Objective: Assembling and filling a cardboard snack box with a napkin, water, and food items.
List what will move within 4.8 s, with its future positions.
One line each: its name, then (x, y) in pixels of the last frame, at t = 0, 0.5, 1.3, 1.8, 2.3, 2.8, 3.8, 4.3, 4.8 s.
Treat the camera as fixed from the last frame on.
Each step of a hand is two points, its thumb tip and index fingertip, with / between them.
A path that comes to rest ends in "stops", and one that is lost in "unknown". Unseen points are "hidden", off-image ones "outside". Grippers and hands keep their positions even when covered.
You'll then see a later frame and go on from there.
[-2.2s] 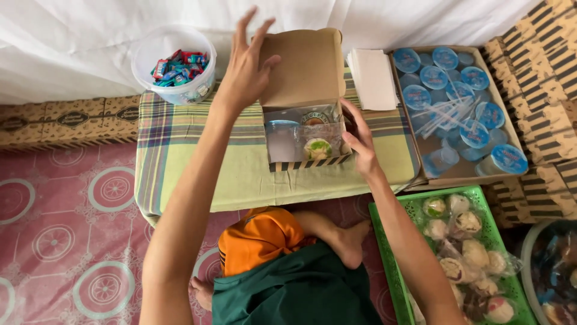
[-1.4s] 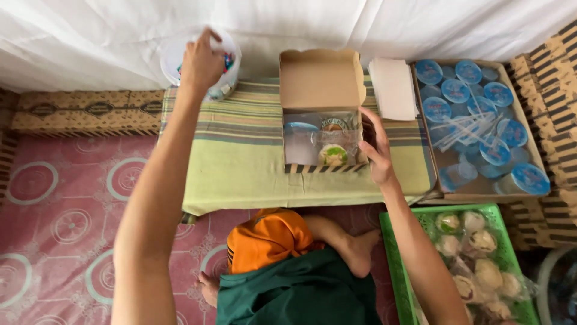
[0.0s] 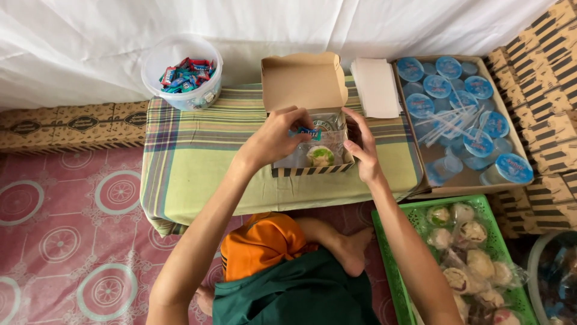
printed cardboard snack box: (308, 131) (309, 132) (310, 134) (312, 140) (312, 140) (312, 139) (286, 137) (140, 144) (70, 180)
left hand: (313, 138)/(311, 128) (315, 136)/(309, 133) (261, 120)/(257, 92) (261, 132)/(278, 128) (320, 157)/(316, 136) (323, 127)/(322, 103) (286, 163)/(228, 153) (141, 170)/(77, 195) (62, 188)/(34, 210)
right hand: (342, 146)/(341, 108) (339, 147)/(338, 110) (359, 135)/(352, 111) (365, 135)/(347, 108) (348, 141)/(344, 107) (348, 140)/(345, 108) (326, 142)/(336, 111) (294, 151)/(306, 113) (280, 160)/(277, 135)

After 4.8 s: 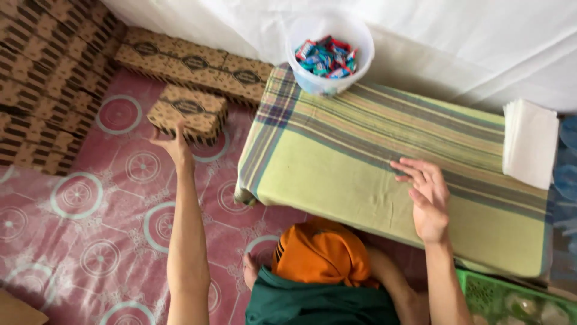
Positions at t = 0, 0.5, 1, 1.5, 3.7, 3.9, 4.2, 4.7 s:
printed cardboard snack box: (188, 113) (190, 111) (151, 94) (137, 81) hidden hidden (230, 107) (230, 107)
printed cardboard snack box: hidden hidden hidden hidden outside outside outside (456, 161)
left hand: (181, 118)/(154, 127) (205, 128)/(179, 123) (175, 119)/(171, 110) (157, 122)/(146, 100) unknown
right hand: (410, 193)/(415, 163) (404, 187)/(400, 164) (403, 183)/(398, 159) (404, 179)/(399, 158) outside outside (549, 223)/outside (486, 191)/(517, 148)

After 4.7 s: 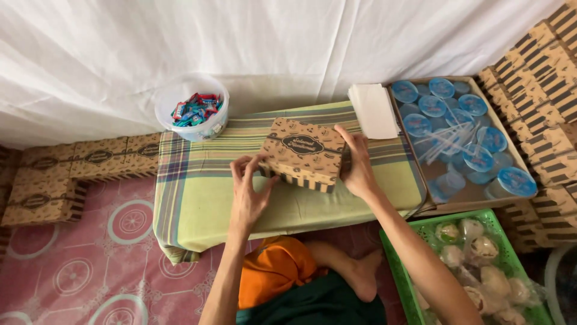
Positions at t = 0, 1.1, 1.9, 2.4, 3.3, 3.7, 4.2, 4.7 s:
printed cardboard snack box: (303, 152) (310, 152) (301, 144) (302, 145) (300, 138) stops
left hand: (280, 178)/(264, 152) (289, 176)/(278, 154) (277, 117)/(259, 103) (277, 126)/(246, 106) (265, 140)/(257, 129) (258, 141)/(254, 129) (267, 170)/(257, 136) (263, 174)/(256, 137)
right hand: (341, 162)/(334, 125) (351, 141)/(342, 125) (335, 154)/(336, 131) (336, 153)/(336, 130) (334, 164)/(342, 124) stops

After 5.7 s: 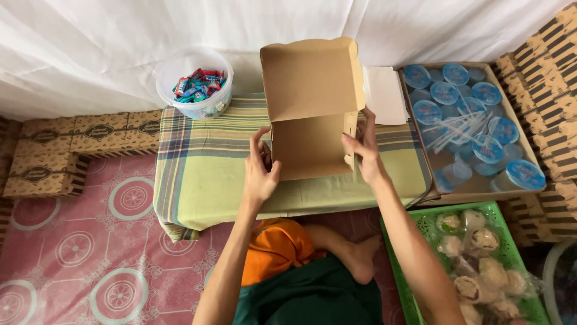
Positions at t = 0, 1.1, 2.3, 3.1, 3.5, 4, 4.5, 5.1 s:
printed cardboard snack box: (312, 126) (307, 108) (308, 118) (306, 147) (307, 152) stops
white paper napkin: (386, 95) (386, 95) (386, 95) (386, 95) (386, 95) (386, 93) (384, 109) (322, 133)
left hand: (275, 165)/(269, 127) (257, 145)/(255, 135) (259, 143)/(261, 138) (262, 142)/(262, 124) (273, 141)/(268, 135) (272, 142)/(267, 135) (270, 141)/(264, 133) (322, 163)/(318, 142)
right hand: (345, 138)/(362, 107) (318, 138)/(324, 119) (314, 142)/(326, 119) (331, 126)/(336, 127) (354, 117)/(356, 118) (386, 126)/(387, 114) (391, 119)/(399, 113) (339, 131)/(353, 116)

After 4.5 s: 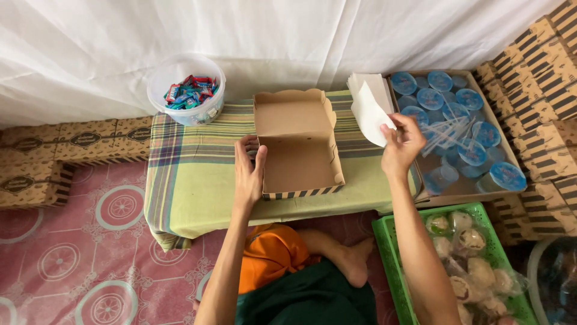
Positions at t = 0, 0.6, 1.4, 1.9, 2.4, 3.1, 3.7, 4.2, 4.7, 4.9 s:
white paper napkin: (372, 115) (314, 137) (312, 130) (314, 134) (306, 132) (300, 141) (294, 157) (291, 159) (295, 158) (295, 161)
left hand: (263, 145)/(257, 138) (315, 166)/(311, 146) (310, 152)/(309, 148) (297, 137)/(298, 130) (277, 126)/(276, 119) (312, 175)/(311, 174) (321, 184)/(307, 172) (259, 144)/(249, 126) (260, 149)/(257, 129) (259, 148)/(257, 129)
right hand: (379, 124)/(387, 118) (331, 135)/(343, 121) (312, 155)/(316, 129) (320, 141)/(327, 126) (323, 139)/(328, 123) (322, 123)/(315, 119) (314, 140)/(300, 129) (304, 140)/(295, 133) (284, 170)/(276, 149) (284, 169)/(275, 149)

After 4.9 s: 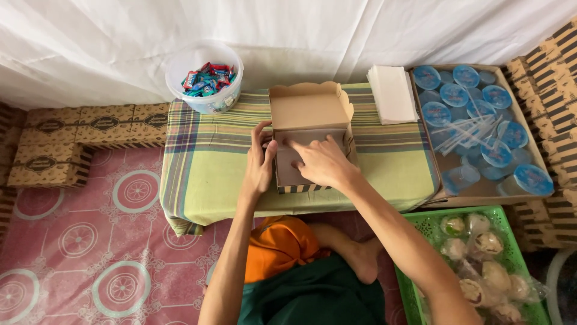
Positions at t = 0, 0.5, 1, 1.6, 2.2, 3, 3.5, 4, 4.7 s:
left hand: (273, 141)/(271, 121) (272, 141)/(271, 121) (274, 141)/(271, 121) (272, 141)/(271, 121) (275, 143)/(287, 133) stops
right hand: (297, 164)/(288, 143) (291, 160)/(290, 143) (300, 150)/(292, 135) (315, 129)/(303, 105) (311, 130)/(303, 103) (297, 160)/(291, 147) (298, 164)/(291, 149) (303, 165)/(300, 158) (291, 165)/(294, 151)

